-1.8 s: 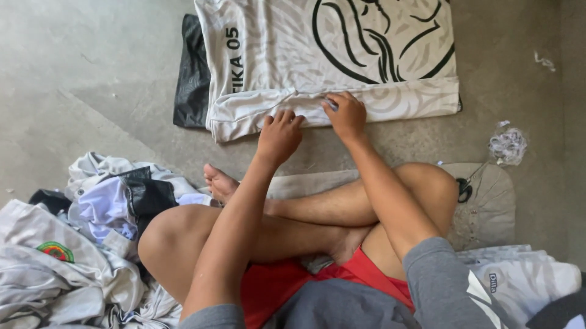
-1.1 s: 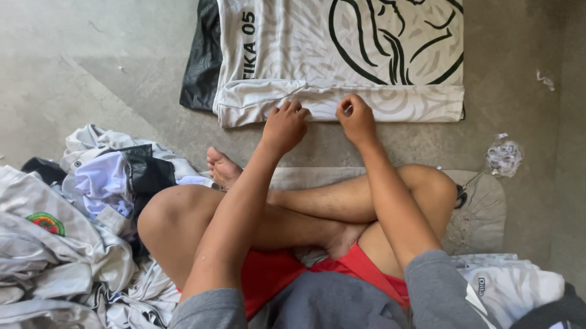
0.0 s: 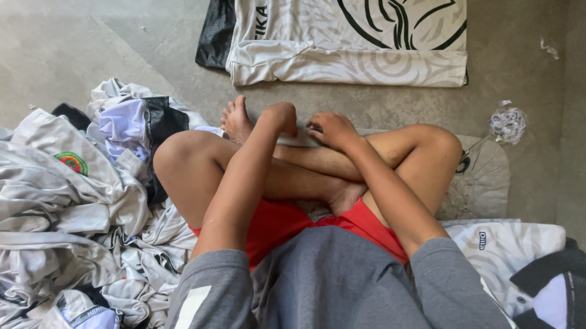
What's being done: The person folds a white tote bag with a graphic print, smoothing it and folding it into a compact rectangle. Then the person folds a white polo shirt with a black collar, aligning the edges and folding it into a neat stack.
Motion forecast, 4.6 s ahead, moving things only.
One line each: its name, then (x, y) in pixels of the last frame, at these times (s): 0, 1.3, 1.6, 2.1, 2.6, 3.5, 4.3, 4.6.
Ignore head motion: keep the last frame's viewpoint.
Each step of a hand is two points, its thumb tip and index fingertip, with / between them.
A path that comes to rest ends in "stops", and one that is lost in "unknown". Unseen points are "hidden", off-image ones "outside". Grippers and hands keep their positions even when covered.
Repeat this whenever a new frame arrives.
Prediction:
white long-sleeved printed polo shirt with black collar: (346, 23) (346, 23) (346, 10) (343, 9) (343, 11) (348, 7) (335, 36) (335, 43)
left hand: (296, 134)/(289, 122) (295, 113)/(289, 110) (238, 68)/(232, 65) (233, 82)/(231, 83) (234, 69)/(214, 56) (279, 81)/(279, 78) (268, 98)/(261, 94) (269, 110)/(262, 102)
right hand: (310, 132)/(308, 125) (315, 112)/(321, 119) (355, 93)/(353, 82) (370, 84)/(369, 79) (372, 89)/(372, 81) (373, 89)/(371, 83) (348, 109)/(351, 109) (349, 119)/(351, 116)

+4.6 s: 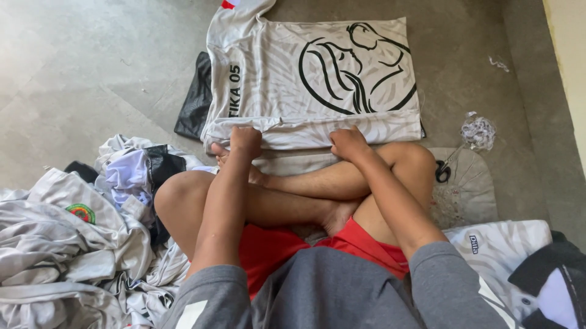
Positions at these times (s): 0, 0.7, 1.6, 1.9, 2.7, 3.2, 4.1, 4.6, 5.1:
white long-sleeved printed polo shirt with black collar: (309, 84) (315, 90) (314, 91) (312, 95) (289, 83) (284, 84) (286, 79) (280, 77) (281, 79)
left hand: (260, 147)/(253, 141) (276, 145)/(260, 133) (271, 129)/(258, 115) (215, 97)/(206, 91) (198, 65)/(201, 68) (181, 65)/(184, 77) (205, 73)/(204, 67) (200, 69)/(194, 82) (185, 73)/(182, 82)
right hand: (332, 146)/(334, 144) (325, 152)/(333, 140) (333, 143)/(338, 127) (327, 129)/(333, 110) (229, 85)/(229, 67) (226, 83)/(230, 66) (217, 75)/(212, 74) (215, 68)/(212, 55) (221, 96)/(223, 76)

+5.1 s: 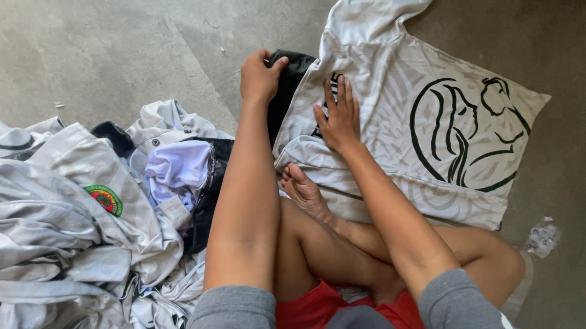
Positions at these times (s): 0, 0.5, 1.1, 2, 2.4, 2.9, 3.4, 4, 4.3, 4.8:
white long-sleeved printed polo shirt with black collar: (405, 126) (413, 123) (419, 127) (437, 121) (440, 119) (436, 128) (426, 133) (421, 137) (422, 138) (430, 143)
left hand: (285, 58)/(275, 67) (327, 57)/(325, 51) (368, 99)/(371, 77) (439, 88)/(447, 68) (448, 96)/(447, 67) (371, 168)/(369, 163) (342, 190)/(342, 176) (337, 183)/(338, 171) (337, 183)/(338, 174) (362, 180)/(358, 168)
right hand: (316, 106)/(327, 80) (331, 123)/(352, 100) (423, 117)/(442, 103) (521, 109)/(532, 95) (525, 111)/(545, 97) (414, 209)/(412, 200) (417, 208)/(420, 198) (421, 203)/(420, 203) (427, 205)/(423, 207) (429, 207)/(428, 197)

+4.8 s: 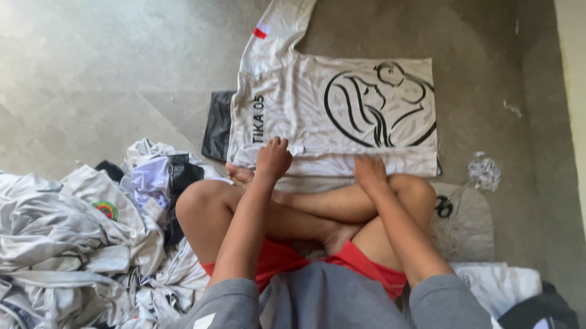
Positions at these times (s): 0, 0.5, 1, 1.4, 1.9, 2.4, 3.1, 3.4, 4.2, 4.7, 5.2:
white long-sleeved printed polo shirt with black collar: (331, 114) (330, 110) (313, 96) (312, 98) (315, 104) (301, 93) (306, 93) (311, 97) (321, 94) (330, 108) (336, 115)
left hand: (287, 155)/(283, 148) (278, 83)/(263, 72) (268, 81)/(251, 62) (271, 79)/(254, 60) (269, 78)/(251, 59) (270, 81)/(253, 62) (274, 84)/(255, 64) (258, 80)/(250, 65) (258, 82)/(252, 71) (265, 125)/(255, 126) (299, 164)/(294, 157)
right hand: (358, 165)/(357, 158) (333, 152)/(335, 138) (277, 76)/(277, 60) (256, 42)/(260, 30) (292, 26)/(308, 15) (276, 52)/(273, 53) (290, 87)/(293, 84) (316, 119)/(312, 110) (278, 171)/(280, 151) (291, 175)/(295, 162) (312, 164)/(310, 154)

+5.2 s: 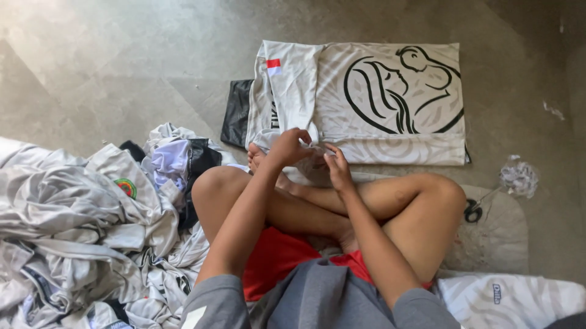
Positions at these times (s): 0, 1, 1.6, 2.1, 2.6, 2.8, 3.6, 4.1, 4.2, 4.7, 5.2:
white long-sleeved printed polo shirt with black collar: (355, 102) (354, 104) (352, 114) (353, 125) (353, 125) (352, 124) (338, 122) (336, 108) (335, 107) (341, 98) (345, 92)
left hand: (313, 151)/(309, 144) (290, 143)/(281, 143) (301, 162)/(291, 160) (315, 161)/(293, 155) (310, 167)/(304, 151) (312, 166)/(308, 153) (317, 168)/(315, 157) (314, 165)/(313, 156) (311, 161)/(311, 156) (312, 150)/(313, 148) (323, 149)/(321, 142)
right hand: (327, 154)/(326, 144) (308, 173)/(309, 168) (327, 169)/(334, 153) (329, 173)/(339, 151) (340, 171)/(343, 154) (335, 172)/(343, 152) (327, 181)/(326, 172) (321, 182)/(323, 172) (320, 178)/(322, 171) (331, 161)/(333, 155) (347, 145)/(346, 142)

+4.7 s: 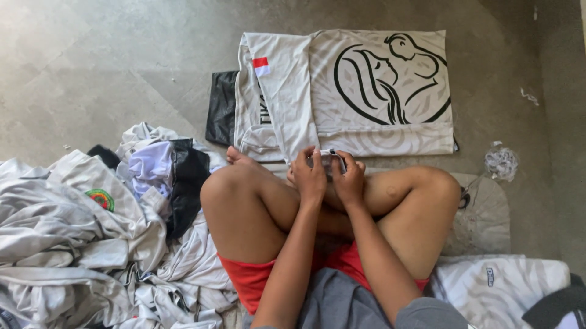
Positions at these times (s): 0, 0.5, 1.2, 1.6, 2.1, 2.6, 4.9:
white long-sleeved printed polo shirt with black collar: (343, 95) (345, 89) (352, 93) (352, 93) (359, 92) (364, 90) (355, 88)
left hand: (316, 151)/(315, 149) (325, 149)/(322, 141) (298, 156)/(298, 150) (303, 155)/(298, 150) (294, 148)/(292, 139) (297, 128)/(292, 117) (299, 45)/(301, 28)
right hand: (334, 161)/(335, 155) (350, 144)/(348, 141) (335, 150)/(333, 145) (341, 146)/(341, 140) (363, 142)/(363, 137) (390, 106)/(392, 106) (443, 46)/(447, 48)

